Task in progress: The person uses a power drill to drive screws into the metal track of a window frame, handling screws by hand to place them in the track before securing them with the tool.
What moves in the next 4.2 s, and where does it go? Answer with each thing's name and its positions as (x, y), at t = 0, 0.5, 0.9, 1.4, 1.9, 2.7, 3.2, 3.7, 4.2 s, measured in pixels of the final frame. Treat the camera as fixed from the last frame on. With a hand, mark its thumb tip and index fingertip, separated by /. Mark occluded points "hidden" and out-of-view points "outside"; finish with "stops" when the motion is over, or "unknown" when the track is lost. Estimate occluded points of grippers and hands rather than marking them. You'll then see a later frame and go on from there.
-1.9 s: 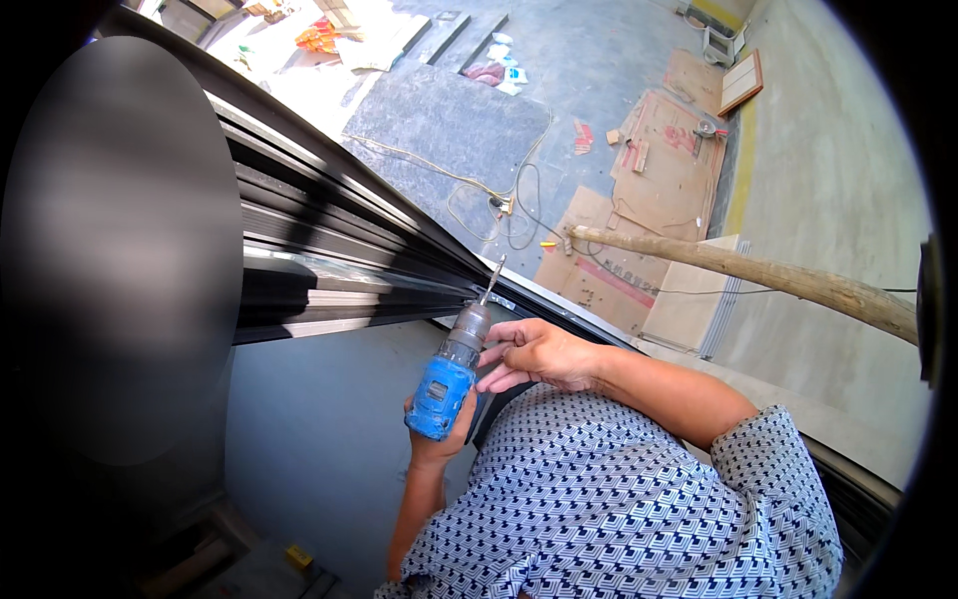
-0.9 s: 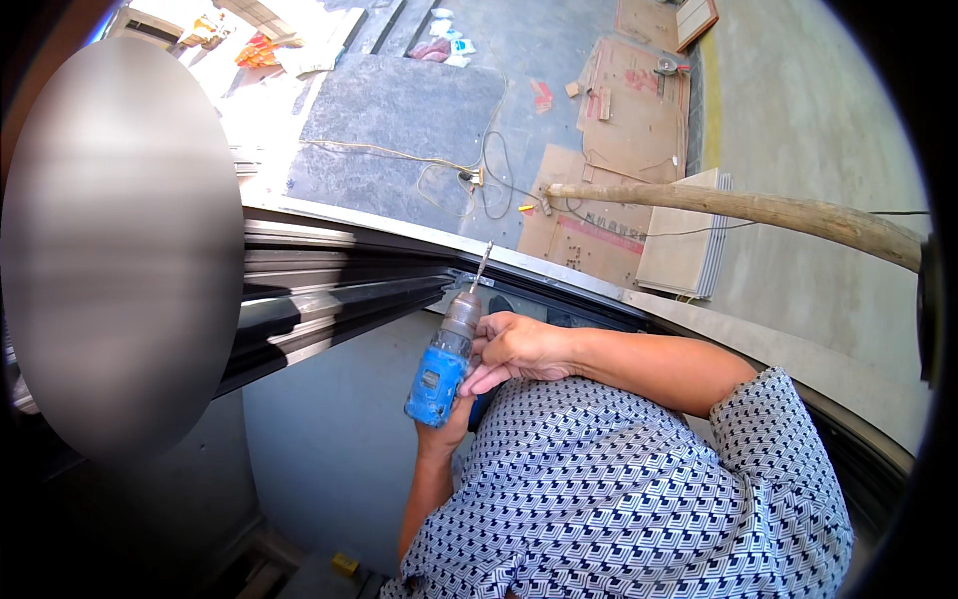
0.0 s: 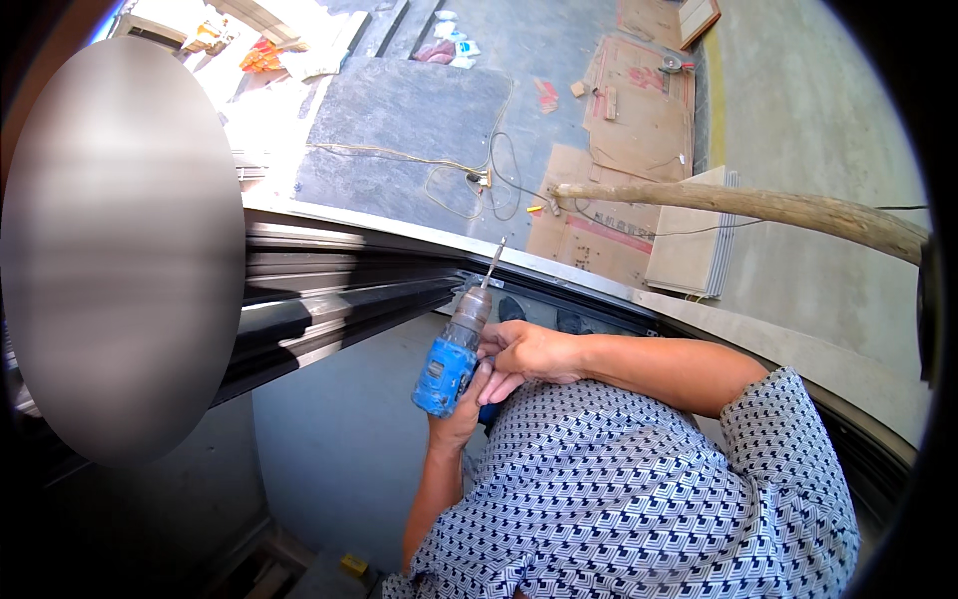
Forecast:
blue cordless drill: (451, 361) (456, 358) (458, 355) (459, 353) (461, 350) (467, 354) (456, 384) (456, 394) (447, 401)
small metal screw: hidden hidden hidden hidden hidden hidden (497, 250) (493, 258) (469, 265)
left hand: (485, 363)/(481, 356) (489, 363)/(489, 353) (490, 365)/(485, 347) (491, 363)/(486, 350) (488, 363)/(482, 355) (490, 363)/(484, 370) (481, 387)/(477, 377) (482, 393)/(478, 401) (474, 396)/(469, 405)
right hand: (496, 372)/(468, 344) (498, 373)/(466, 353) (499, 369)/(469, 356) (507, 353)/(482, 349) (500, 368)/(502, 364) (513, 348)/(512, 346) (507, 251)/(502, 251) (500, 254)/(497, 257) (470, 260)/(476, 265)

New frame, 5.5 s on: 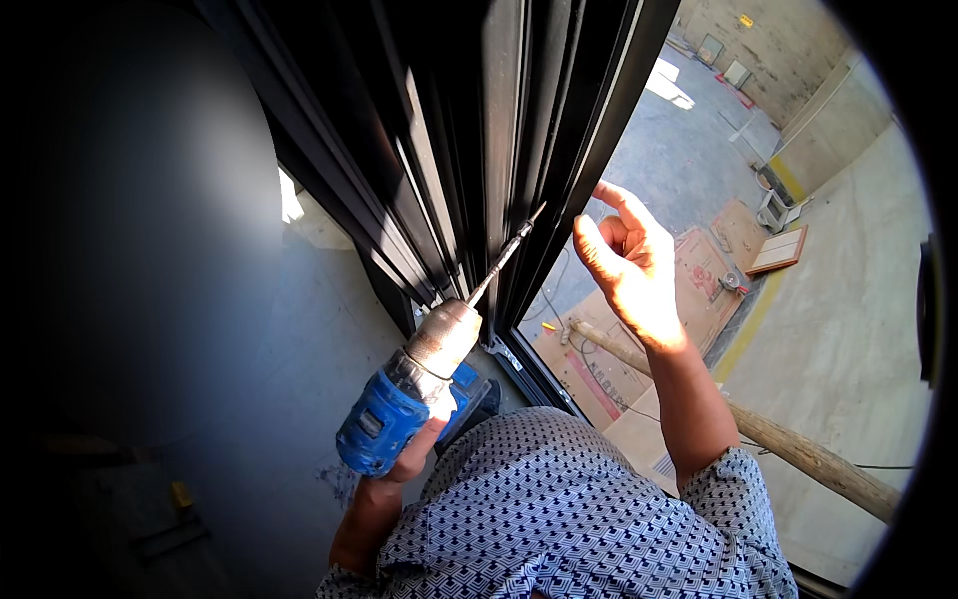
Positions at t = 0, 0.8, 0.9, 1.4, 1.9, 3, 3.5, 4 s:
blue cordless drill: (404, 392) (430, 398) (428, 397) (424, 388) (426, 390) (428, 402) stops
small metal screw: (537, 213) (546, 229) (547, 230) (540, 235) (541, 236) stops
left hand: (435, 404)/(435, 391) (456, 421)/(454, 417) (455, 422)/(455, 417) (453, 412)/(455, 400) (454, 412)/(457, 397) (453, 418)/(439, 436) stops
right hand: (577, 226)/(583, 191) (549, 239)/(569, 227) (551, 240)/(567, 224) (546, 245)/(578, 237) (546, 243)/(562, 230) (547, 244)/(566, 237) (544, 243)/(565, 230) (547, 242)/(564, 229)

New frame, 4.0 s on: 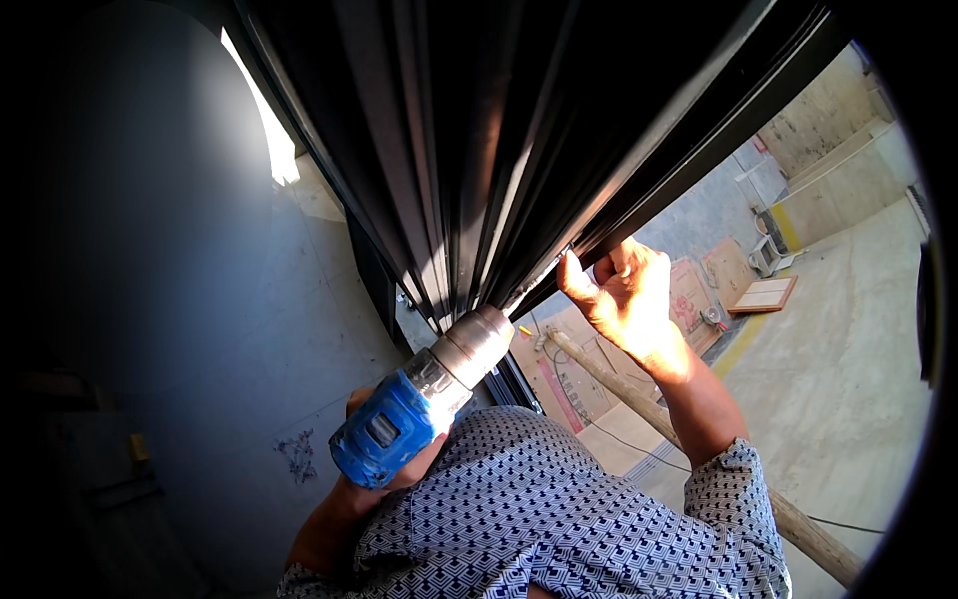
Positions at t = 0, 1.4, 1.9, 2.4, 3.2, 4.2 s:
small metal screw: (566, 250) (567, 250) (564, 248) (565, 243) (557, 236) (553, 230)
left hand: (437, 421)/(422, 436) (438, 421)/(420, 437) (437, 427)/(421, 435) (443, 425)/(427, 417) (429, 421)/(418, 400) (442, 420)/(433, 398)
right hand: (564, 257)/(583, 247) (564, 258)/(589, 252) (558, 258)/(585, 250) (558, 256)/(585, 253) (557, 256)/(578, 235) (583, 259)/(573, 194)

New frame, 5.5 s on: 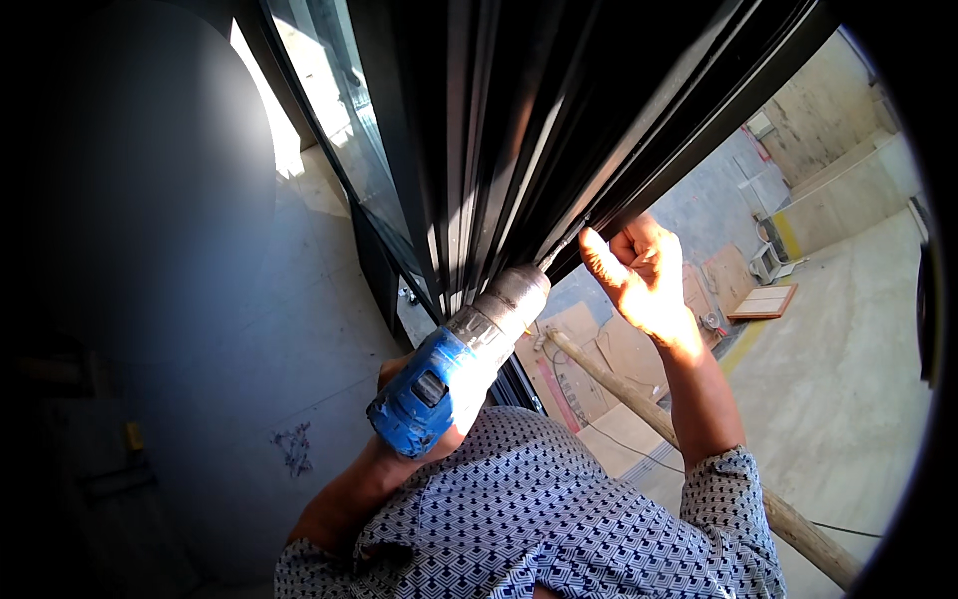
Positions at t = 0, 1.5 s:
blue cordless drill: (451, 368) (440, 389)
left hand: (474, 382)/(469, 376) (459, 403)/(450, 404)
right hand: (585, 239)/(605, 238) (505, 373)/(495, 373)

